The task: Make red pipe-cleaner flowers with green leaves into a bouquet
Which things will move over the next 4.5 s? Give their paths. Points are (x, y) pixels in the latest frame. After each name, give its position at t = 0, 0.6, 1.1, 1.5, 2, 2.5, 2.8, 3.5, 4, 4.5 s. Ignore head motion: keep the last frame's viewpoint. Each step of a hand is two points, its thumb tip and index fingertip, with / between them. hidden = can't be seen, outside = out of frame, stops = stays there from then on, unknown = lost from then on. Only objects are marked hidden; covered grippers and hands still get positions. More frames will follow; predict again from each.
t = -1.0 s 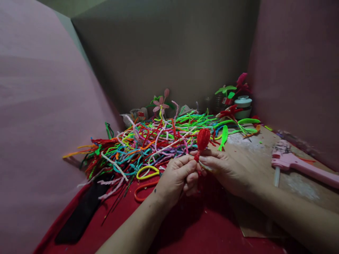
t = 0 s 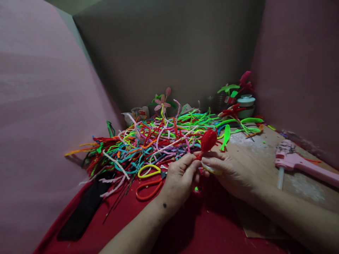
left hand: (200, 161)/(204, 168) (200, 161)/(203, 169) (202, 165)/(203, 173) (202, 160)/(206, 170) (202, 160)/(207, 171) (204, 162)/(206, 174) (204, 163)/(205, 174) (206, 164)/(203, 177) (207, 163)/(208, 171) (204, 161)/(208, 169)

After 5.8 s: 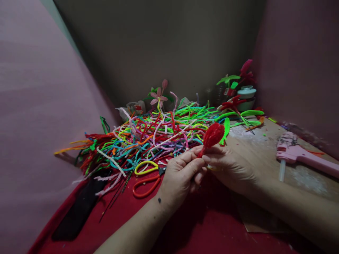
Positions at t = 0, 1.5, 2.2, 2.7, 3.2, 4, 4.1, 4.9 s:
left hand: (204, 158)/(208, 161) (204, 158)/(209, 160) (199, 156)/(205, 164) (202, 164)/(204, 166) (203, 161)/(205, 170) (200, 156)/(199, 165) (199, 155)/(199, 163) (200, 159)/(202, 162)
right hand: (203, 160)/(198, 154) (203, 161)/(198, 155) (203, 162)/(199, 157) (201, 157)/(200, 152) (203, 160)/(195, 155) (200, 157)/(192, 151) (201, 156)/(192, 150) (200, 154)/(195, 150)

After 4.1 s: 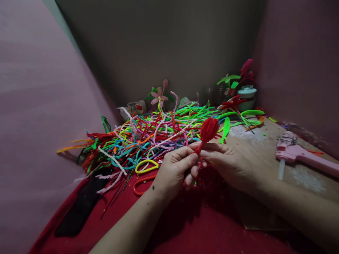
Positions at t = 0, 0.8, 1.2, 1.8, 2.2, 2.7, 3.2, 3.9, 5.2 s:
right hand: (200, 155)/(192, 149) (199, 153)/(195, 149) (200, 154)/(195, 150) (201, 153)/(196, 148) (199, 155)/(196, 154) (200, 156)/(193, 147) (201, 152)/(197, 150) stops

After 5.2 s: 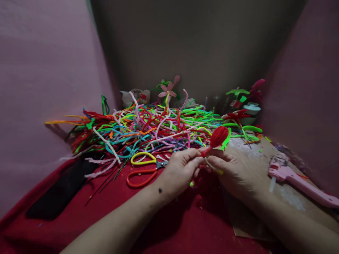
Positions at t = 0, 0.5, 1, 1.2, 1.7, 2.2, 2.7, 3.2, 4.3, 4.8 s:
red pipe-cleaner flower: (217, 140) (220, 141) (218, 145) (218, 143) (218, 142) (223, 143) (221, 143) (220, 143) (205, 158) (206, 158)
left hand: (204, 159)/(202, 170) (207, 162)/(210, 170) (199, 162)/(206, 161) (202, 160)/(205, 169) (209, 160)/(208, 169) (209, 161)/(211, 170) (210, 161)/(208, 174) (208, 164)/(209, 174) (202, 148)/(201, 155) (202, 150)/(201, 156)
right hand: (206, 159)/(202, 153) (207, 159)/(201, 151) (206, 158)/(201, 151) (205, 158)/(200, 152) (207, 158)/(200, 152) (209, 159)/(201, 150) (208, 159)/(202, 154) (206, 161)/(200, 154) (202, 184)/(200, 184) (202, 183)/(200, 184)

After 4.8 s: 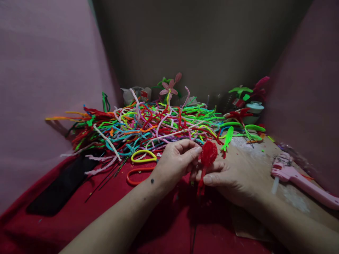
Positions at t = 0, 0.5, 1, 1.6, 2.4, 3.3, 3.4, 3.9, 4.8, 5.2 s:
red pipe-cleaner flower: (208, 157) (209, 158) (213, 150) (218, 148) (229, 148) (230, 152) (231, 152) (231, 154) (230, 155) (228, 155)
red and yellow handled scissors: (149, 164) (149, 164) (149, 164) (154, 168) (195, 172) (199, 172) (199, 172) (198, 173) (195, 174) (194, 174)
left hand: (204, 148)/(202, 154) (205, 151)/(202, 153) (169, 153)/(173, 153) (151, 168)/(148, 165) (180, 184)/(186, 167) (178, 182)/(187, 163) (178, 181)/(187, 164) (177, 186)/(186, 173) (172, 183)/(182, 169) (170, 186)/(182, 168)
right hand: (204, 182)/(202, 183) (204, 182)/(200, 183) (207, 169)/(203, 168) (210, 167)/(207, 164) (210, 166)/(211, 159) (208, 168)/(206, 154) (208, 168)/(207, 156) (207, 166)/(207, 163) (205, 170)/(200, 163) (204, 171)/(199, 163)

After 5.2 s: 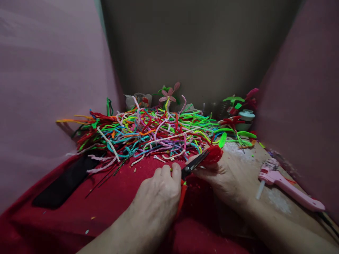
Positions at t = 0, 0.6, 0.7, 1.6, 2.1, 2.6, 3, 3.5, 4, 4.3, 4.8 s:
left hand: (163, 184)/(175, 169) (168, 185)/(177, 178) (172, 185)/(180, 179) (164, 182)/(174, 172) (162, 184)/(173, 173) (165, 187)/(175, 176) (166, 188)/(176, 177) (166, 187)/(176, 173) (167, 189)/(177, 176) (167, 187)/(177, 175) (169, 187)/(177, 174)
right hand: (191, 170)/(187, 163) (192, 170)/(190, 165) (193, 170)/(191, 166) (196, 169)/(194, 161) (194, 172)/(190, 162) (194, 170)/(192, 165) (194, 171)/(194, 166) (193, 170)/(194, 168) (194, 171)/(193, 168) (195, 172)/(193, 167) (193, 173)/(191, 169)

